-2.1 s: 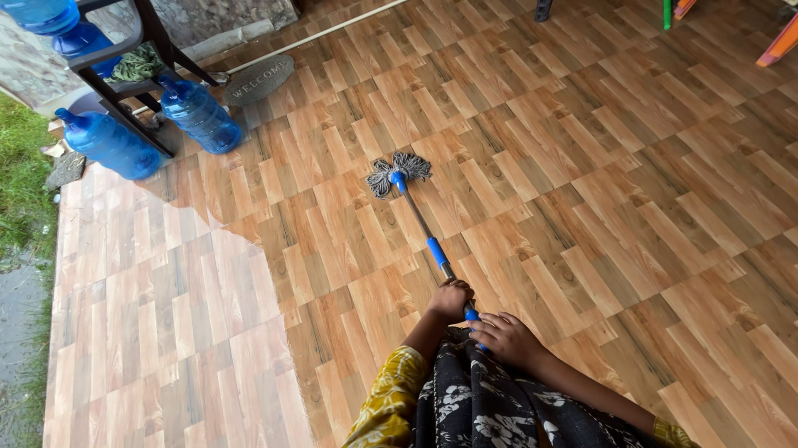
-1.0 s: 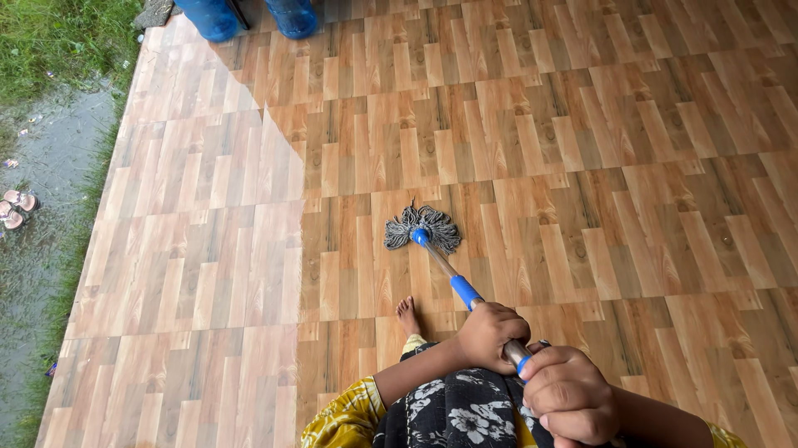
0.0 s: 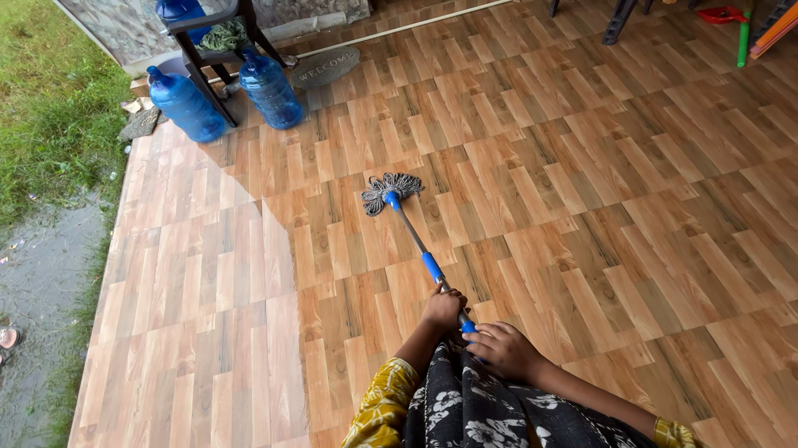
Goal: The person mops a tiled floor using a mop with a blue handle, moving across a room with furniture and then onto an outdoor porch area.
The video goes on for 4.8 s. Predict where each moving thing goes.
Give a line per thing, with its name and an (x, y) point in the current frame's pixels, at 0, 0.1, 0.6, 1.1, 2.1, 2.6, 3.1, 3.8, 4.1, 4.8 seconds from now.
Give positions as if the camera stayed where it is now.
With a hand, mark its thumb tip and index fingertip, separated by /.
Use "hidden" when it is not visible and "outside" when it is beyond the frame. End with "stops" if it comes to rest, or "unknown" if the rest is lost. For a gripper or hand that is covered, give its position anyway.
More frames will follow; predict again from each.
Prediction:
string mop with blue handle: (431, 265) (438, 278) (473, 316) (458, 266) (438, 250) (454, 305) (426, 272) (413, 248) (419, 292) outside
left hand: (471, 311)/(464, 306) (475, 320)/(467, 316) (518, 351)/(498, 356) (504, 311)/(486, 314) (476, 296)/(471, 293) (504, 345)/(486, 348) (472, 320)/(460, 322) (447, 292)/(444, 288) (461, 337)/(453, 334) outside
right hand: (478, 361)/(473, 348) (482, 373)/(478, 360) (536, 421)/(539, 415) (522, 343)/(522, 346) (482, 336)/(480, 325) (508, 391)/(515, 389) (466, 358)/(478, 368) (446, 333)/(442, 322) (462, 378)/(463, 374) outside

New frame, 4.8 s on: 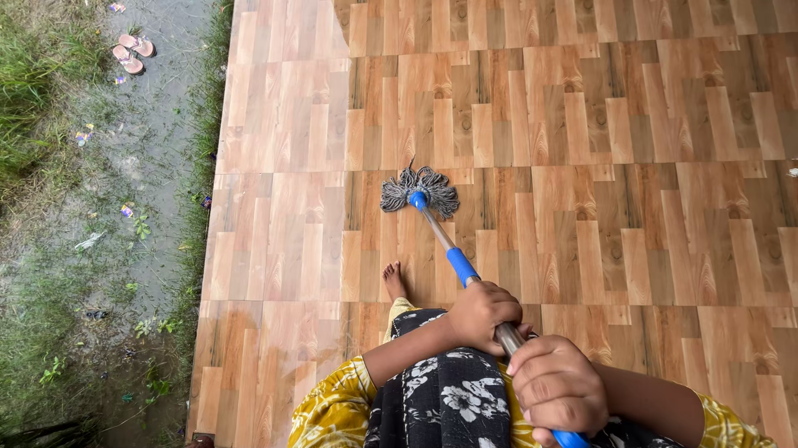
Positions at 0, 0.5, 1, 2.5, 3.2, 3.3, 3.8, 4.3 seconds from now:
string mop with blue handle: (461, 265) (465, 250) (445, 240) (338, 247) (408, 260) (436, 271) (527, 309) (567, 247)
left hand: (527, 330)/(507, 323) (512, 314)/(503, 305) (479, 299)/(476, 291) (388, 292)/(384, 286) (458, 312)/(451, 302) (492, 324)/(484, 315) (564, 385)/(545, 373) (589, 317)/(572, 308)
right hand: (536, 435)/(534, 412) (501, 370)/(509, 366) (475, 353)/(476, 340) (373, 334)/(371, 331) (436, 366)/(436, 364) (469, 383)/(473, 385) outside (565, 375)/(577, 380)

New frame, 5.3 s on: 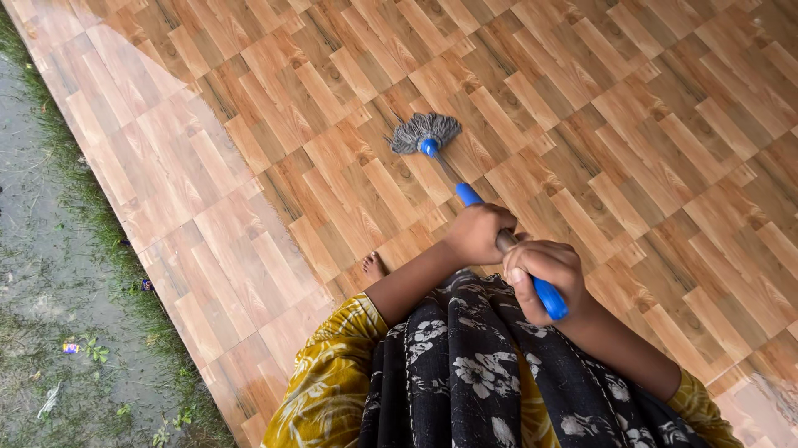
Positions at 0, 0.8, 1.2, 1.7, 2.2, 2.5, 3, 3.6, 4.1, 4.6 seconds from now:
string mop with blue handle: (468, 195) (476, 174) (455, 108) (470, 115) (515, 181) (502, 215) (465, 183) (487, 132) (540, 184) (536, 198)
left hand: (522, 243)/(506, 237) (521, 241)/(505, 232) (479, 160)/(472, 156) (478, 186)/(489, 160) (541, 240)/(548, 220) (532, 282)/(520, 271) (498, 253)/(488, 245) (496, 198)/(500, 189) (570, 241)/(565, 236) (562, 267)/(549, 261)
right hand: (512, 269)/(520, 280) (514, 285)/(519, 278) (460, 190)/(466, 188) (474, 202)/(478, 199) (533, 249)/(541, 247) (515, 320)/(526, 323) (473, 299)/(486, 299) (486, 228)/(488, 223) (567, 269)/(574, 274) (533, 317)/(544, 318)

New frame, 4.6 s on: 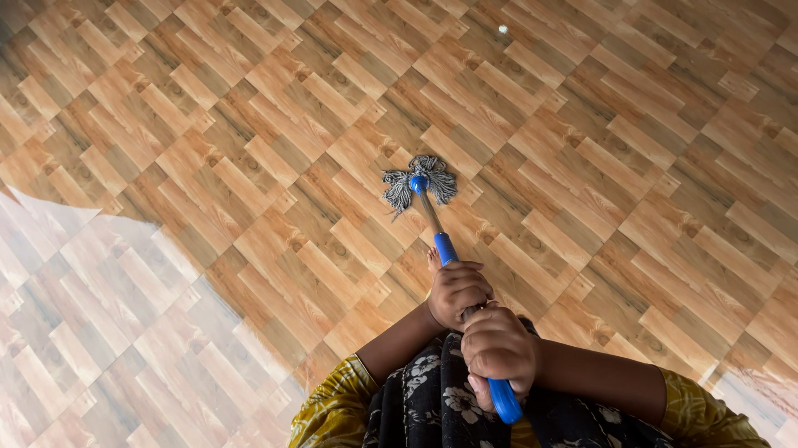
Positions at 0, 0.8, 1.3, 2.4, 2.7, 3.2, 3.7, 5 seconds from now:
string mop with blue handle: (445, 249) (427, 165) (438, 196) (442, 235) (429, 193) (430, 213) (429, 260) (410, 186)
left hand: (496, 303)/(482, 300) (447, 235)/(454, 213) (475, 248)/(474, 240) (498, 286)/(485, 283) (464, 245)/(458, 241) (469, 255)/(459, 249) (491, 295)/(483, 288) (461, 217)/(450, 222)
right hand: (469, 375)/(479, 373) (444, 260)/(447, 255) (461, 270)/(466, 268) (488, 346)/(493, 344) (452, 294)/(458, 279) (474, 296)/(473, 290) (501, 354)/(513, 357) (472, 259)/(472, 252)

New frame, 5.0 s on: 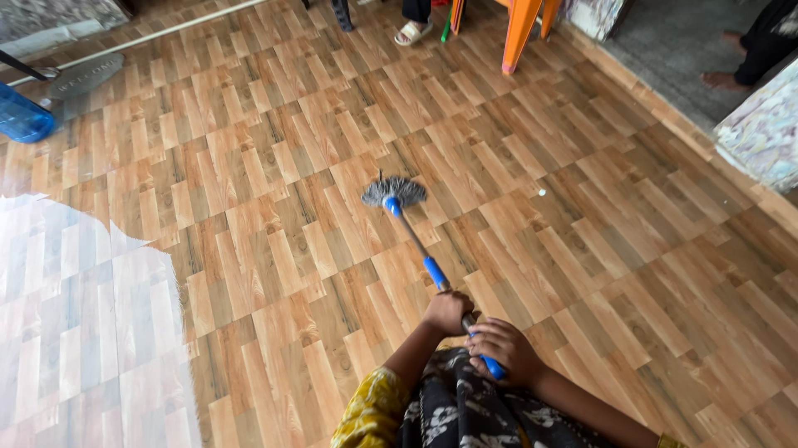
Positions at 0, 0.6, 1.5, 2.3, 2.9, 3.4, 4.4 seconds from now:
string mop with blue handle: (434, 271) (484, 292) (425, 230) (420, 290) (384, 262) (375, 253) (311, 390)
left hand: (475, 315)/(463, 316) (534, 339)/(520, 334) (461, 268)/(453, 269) (474, 331)/(460, 335) (431, 309)/(420, 307) (409, 300)/(405, 297) (381, 431)/(366, 427)
right hand: (473, 362)/(474, 354) (556, 378)/(567, 372) (452, 317)/(453, 303) (479, 385)/(483, 382) (421, 342)/(428, 343) (400, 343)/(401, 329) outside

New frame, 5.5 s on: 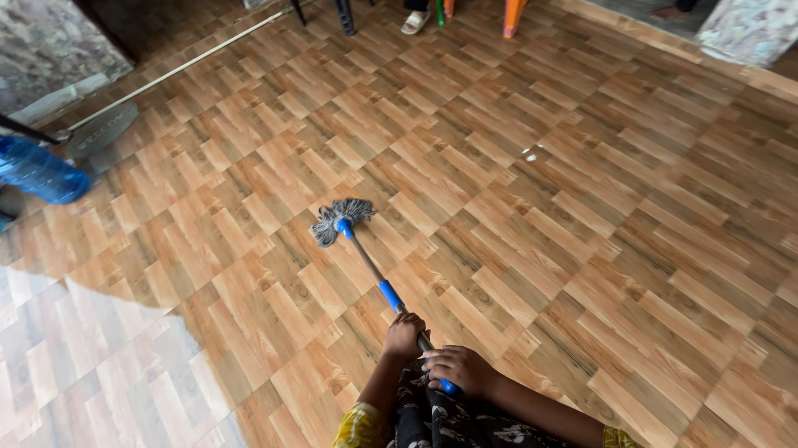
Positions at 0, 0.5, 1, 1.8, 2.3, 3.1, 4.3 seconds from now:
string mop with blue handle: (390, 295) (432, 349) (390, 354) (378, 305) (388, 418) (368, 424) outside
left hand: (430, 331)/(423, 331) (484, 376)/(465, 379) (448, 394)/(434, 397) (419, 347)/(415, 344) outside/(441, 441) outside outside
right hand: (429, 388)/(432, 377) (489, 439)/(502, 441) outside (415, 405)/(420, 393) outside outside outside

